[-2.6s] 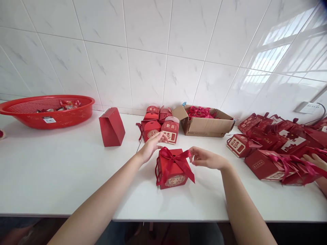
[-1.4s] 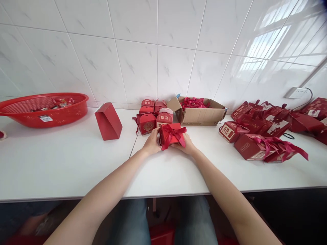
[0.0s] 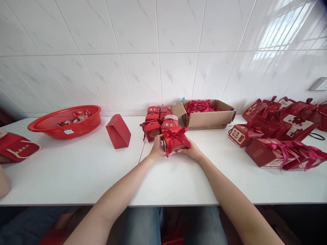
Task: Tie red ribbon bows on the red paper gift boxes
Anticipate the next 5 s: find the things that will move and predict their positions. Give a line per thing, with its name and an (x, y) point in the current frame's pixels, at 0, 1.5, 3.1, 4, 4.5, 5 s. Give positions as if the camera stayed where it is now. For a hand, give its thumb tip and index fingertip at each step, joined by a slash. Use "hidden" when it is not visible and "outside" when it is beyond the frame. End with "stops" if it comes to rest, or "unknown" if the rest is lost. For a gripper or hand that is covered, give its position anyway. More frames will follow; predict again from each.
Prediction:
red hexagonal gift box with ribbon bow: (174, 140) (187, 145) (264, 140) (256, 138) stops
left hand: (173, 153)/(165, 137) (179, 159)/(177, 143) (178, 162)/(182, 148) (177, 165)/(182, 152) (178, 162)/(183, 152) (178, 161)/(183, 151)
right hand: (179, 151)/(179, 138) (192, 146)/(196, 138) (250, 141)/(283, 142) (194, 105)/(196, 103) (195, 109)/(197, 108) (202, 98)/(202, 98)

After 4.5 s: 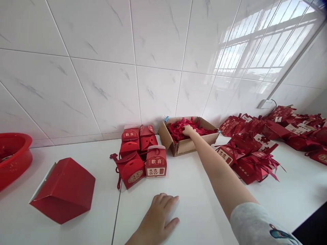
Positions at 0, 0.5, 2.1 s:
right hand: (181, 130)/(183, 128) (193, 123)/(191, 122) (177, 128)/(178, 126)

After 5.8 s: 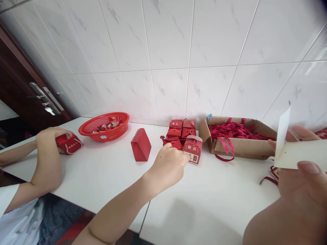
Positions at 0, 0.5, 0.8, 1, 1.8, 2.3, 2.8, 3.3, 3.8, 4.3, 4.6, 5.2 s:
plain red tapered gift box: (142, 145) (144, 145) (149, 150) (151, 154) (170, 161) (194, 159) (186, 168) (189, 165) stops
folded white card with wedding print: hidden (309, 151) (284, 157) (266, 161) (220, 171) (207, 140) (197, 143) (194, 145) (192, 152) (188, 157) stops
left hand: (173, 162)/(178, 168) (142, 139)/(130, 135) (142, 144)/(136, 138) (145, 148)/(144, 145) (166, 154)/(168, 155) (196, 144)/(195, 151) (184, 134)/(183, 142) (182, 133)/(180, 139) (191, 146)/(186, 145) (187, 146)/(184, 152) (186, 145)/(184, 151) (188, 152)/(185, 153)

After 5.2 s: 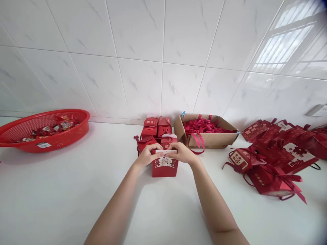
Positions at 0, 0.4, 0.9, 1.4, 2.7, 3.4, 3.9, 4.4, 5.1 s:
short dark red ribbon: (227, 164) (227, 164) (231, 162) (226, 152) (170, 148) (162, 152) (164, 158) (165, 165) (174, 159)
left hand: (165, 153)/(162, 155) (166, 153)/(163, 152) (167, 153)/(163, 152) (166, 153)/(164, 153) (166, 156)/(167, 155) (158, 152)/(159, 157) (161, 158)/(165, 165) (162, 161)/(165, 168) (163, 151)/(165, 148)
right hand: (166, 155)/(170, 155) (192, 147)/(191, 144) (237, 169)/(238, 161) (235, 155)/(231, 151) (172, 153)/(168, 153) (167, 159)/(160, 155) (172, 162)/(165, 161) (172, 167)/(166, 169) (175, 159)/(176, 159)

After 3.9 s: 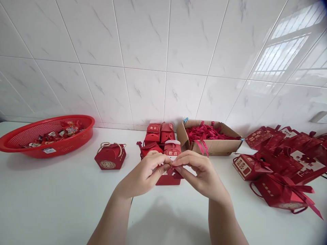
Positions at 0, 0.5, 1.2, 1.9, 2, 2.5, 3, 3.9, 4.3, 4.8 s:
plain red tapered gift box: (169, 177) (169, 177) (168, 173) (167, 175) (167, 175) (165, 176) (165, 175) (164, 173) (159, 183) (148, 190)
folded white card with wedding print: (169, 171) (169, 171) (170, 166) (169, 168) (168, 168) (168, 169) (168, 169) (166, 167) (160, 175) (157, 182)
short dark red ribbon: (171, 166) (170, 173) (179, 167) (177, 167) (176, 167) (175, 167) (169, 160) (159, 158) (152, 158) (161, 176)
left hand: (167, 166)/(171, 174) (168, 169)/(171, 176) (168, 158)/(170, 155) (166, 161)/(165, 165) (166, 161)/(166, 165) (168, 161)/(164, 165) (170, 165)/(167, 163) (154, 158)/(150, 162) (152, 148)/(149, 143) (162, 163)/(164, 163)
right hand: (179, 171)/(172, 169) (177, 175)/(172, 177) (180, 167)/(181, 167) (172, 163)/(170, 164) (172, 163)/(170, 163) (173, 161)/(172, 162) (171, 159)/(175, 159) (169, 159)/(172, 158) (164, 167)/(167, 166) (172, 186)/(175, 187)

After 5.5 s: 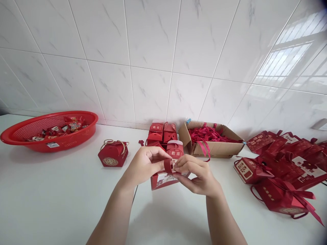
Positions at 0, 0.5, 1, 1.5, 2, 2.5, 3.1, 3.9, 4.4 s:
plain red tapered gift box: (165, 178) (167, 177) (169, 179) (171, 183) (171, 157) (172, 154) (172, 156) (172, 155) (171, 160)
folded white card with wedding print: (167, 176) (167, 175) (170, 175) (172, 172) (175, 157) (175, 158) (175, 158) (175, 157) (172, 158)
short dark red ribbon: (168, 166) (171, 166) (171, 163) (173, 158) (176, 168) (177, 174) (177, 173) (177, 170) (173, 165)
left hand: (171, 162)/(171, 161) (170, 160)/(175, 160) (170, 160)/(176, 161) (169, 161)/(177, 154) (174, 161)/(174, 158) (174, 165)/(173, 164) (174, 165)/(172, 164) (173, 163)/(172, 161) (170, 166)/(179, 158)
right hand: (178, 176)/(180, 178) (178, 173)/(178, 176) (177, 169)/(177, 170) (177, 161)/(176, 162) (184, 163)/(182, 161) (182, 167)/(182, 163) (182, 167)/(182, 164) (183, 165)/(185, 165) (180, 165)/(182, 164)

